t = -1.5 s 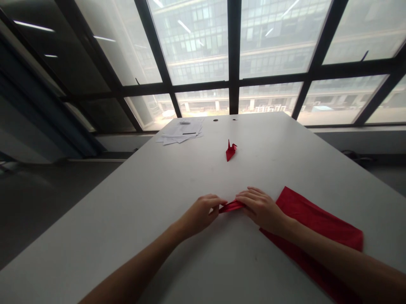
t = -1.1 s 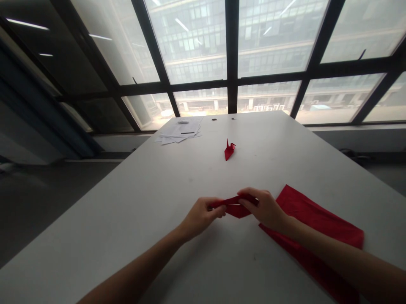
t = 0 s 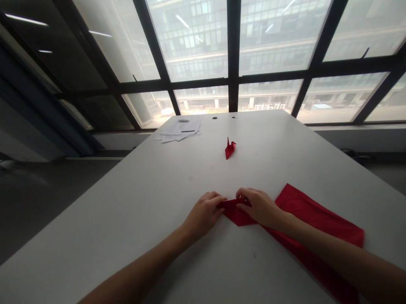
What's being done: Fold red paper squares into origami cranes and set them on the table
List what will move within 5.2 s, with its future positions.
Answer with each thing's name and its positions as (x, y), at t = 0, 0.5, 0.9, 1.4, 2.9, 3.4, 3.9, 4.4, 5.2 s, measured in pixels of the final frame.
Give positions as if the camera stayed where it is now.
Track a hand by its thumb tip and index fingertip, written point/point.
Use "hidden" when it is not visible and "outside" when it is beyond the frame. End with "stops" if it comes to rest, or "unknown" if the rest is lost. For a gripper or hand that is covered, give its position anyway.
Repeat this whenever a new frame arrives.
partly folded red origami paper: (236, 211) (229, 201) (232, 200) (240, 207) (235, 211) (233, 211) (233, 213) (237, 215) (226, 203)
left hand: (223, 208)/(231, 199) (231, 227)/(230, 197) (234, 230)/(235, 200) (238, 238)/(240, 207) (232, 223)/(233, 199) (233, 223)/(229, 196) (234, 227)/(234, 199) (235, 229)/(236, 200) (228, 213)/(221, 191)
right hand: (239, 205)/(238, 201) (235, 217)/(228, 204) (239, 202)/(230, 196) (243, 199)/(237, 197) (239, 209)/(234, 210) (234, 248)/(234, 208) (233, 246)/(233, 206) (236, 204)/(230, 195) (234, 213)/(227, 202)

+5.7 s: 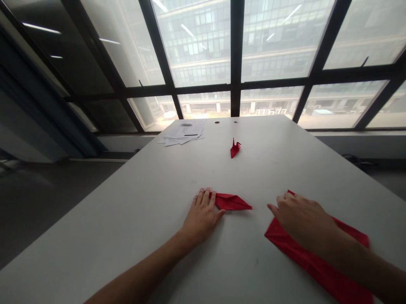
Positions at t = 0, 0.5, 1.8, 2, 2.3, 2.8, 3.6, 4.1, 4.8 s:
partly folded red origami paper: (228, 202) (223, 187) (239, 203) (242, 205) (241, 205) (240, 203) (232, 198) stops
flat red paper square: (317, 250) (254, 240) (233, 244) stops
finished red origami crane: (235, 150) (235, 150) (261, 148) (273, 152) (277, 153) stops
left hand: (224, 210)/(215, 192) (218, 195)/(210, 184) unknown
right hand: (270, 209)/(276, 217) (229, 272)/(223, 231) (261, 147)/(264, 147) (275, 151)/(278, 151) (278, 153)/(280, 153) (265, 211)/(260, 208) (239, 202)/(232, 198) stops

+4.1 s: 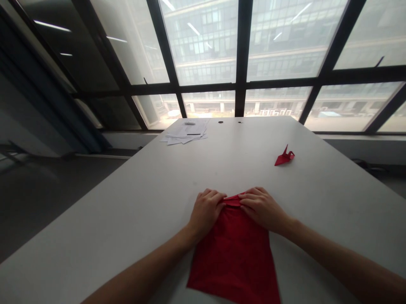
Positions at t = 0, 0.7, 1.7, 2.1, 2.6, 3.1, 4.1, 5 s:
partly folded red origami paper: (233, 201) (232, 200) (235, 197) (240, 197) (243, 196) (237, 197) (237, 197) (242, 213)
left hand: (225, 202)/(229, 200) (218, 205)/(220, 196) (229, 207)/(233, 198) (241, 223)/(239, 199) (241, 224)/(240, 199) (238, 223)/(232, 195) (235, 220)/(231, 198) (234, 218)/(234, 200)
right hand: (242, 205)/(238, 206) (242, 207)/(237, 204) (244, 204)/(238, 204) (246, 206)/(237, 195) (244, 209)/(242, 185) (238, 223)/(235, 195) (237, 226)/(234, 195) (245, 212)/(239, 211)

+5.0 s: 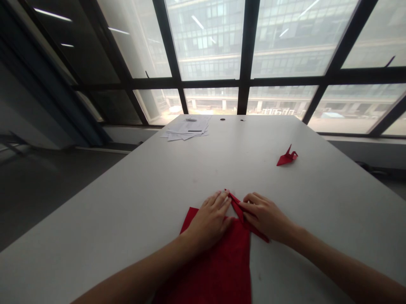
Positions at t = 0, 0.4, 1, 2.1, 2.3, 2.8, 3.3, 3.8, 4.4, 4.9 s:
partly folded red origami paper: (242, 213) (242, 213) (241, 212) (247, 217) (245, 217) (245, 205) (245, 195) stops
left hand: (233, 218)/(234, 200) (235, 218)/(234, 200) (236, 220)/(234, 200) (236, 218)/(237, 198) (235, 218)/(239, 200) (234, 196)/(237, 186) (247, 195)/(242, 191) (241, 191)/(237, 194) (242, 196)/(240, 191) (244, 194)/(243, 189)
right hand: (245, 212)/(238, 211) (244, 208)/(241, 211) (244, 212)/(244, 217) (251, 201)/(244, 202) (247, 206)/(245, 205) (249, 199)/(243, 198) (251, 196)/(247, 197) (252, 192)/(251, 180) (252, 189)/(258, 178) (252, 190)/(255, 182)

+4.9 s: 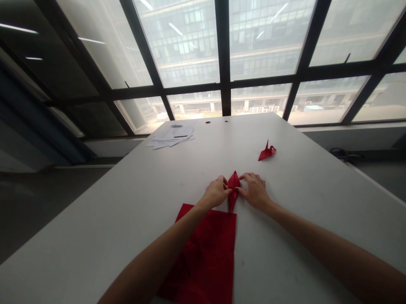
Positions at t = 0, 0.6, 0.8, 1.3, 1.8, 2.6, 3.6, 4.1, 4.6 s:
partly folded red origami paper: (233, 190) (239, 172) (241, 170) (241, 171) (241, 172) (243, 173) (237, 175) stops
left hand: (230, 191)/(229, 187) (233, 177)/(231, 172) (236, 181)/(232, 176) (237, 181)/(233, 176) (234, 181)/(233, 181) (232, 186)/(238, 179) (231, 176)/(228, 175) (233, 178)/(234, 175) (236, 181)/(234, 177)
right hand: (238, 187)/(240, 179) (240, 175)/(238, 176) (243, 174)/(241, 175) (242, 175)/(240, 176) (240, 176)/(239, 178) (242, 175)/(241, 179) (237, 182)/(234, 183) stops

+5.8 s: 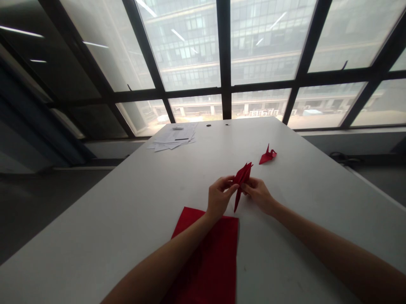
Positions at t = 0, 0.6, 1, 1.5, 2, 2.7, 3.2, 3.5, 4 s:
partly folded red origami paper: (242, 178) (240, 180) (238, 178) (242, 180) (240, 181) (229, 174) (231, 173) stops
left hand: (239, 184)/(236, 177) (235, 182)/(236, 182) (235, 183)/(236, 181) (240, 185)/(240, 181) (237, 183)/(238, 182) (228, 176)/(228, 175) (234, 180)/(231, 176) stops
right hand: (240, 184)/(237, 183) (238, 186)/(236, 187) (238, 188)/(235, 185) (237, 188)/(235, 184) (235, 190)/(232, 188) (236, 186)/(239, 181) (239, 184)/(240, 186) (243, 187)/(235, 181) (242, 187)/(237, 183)

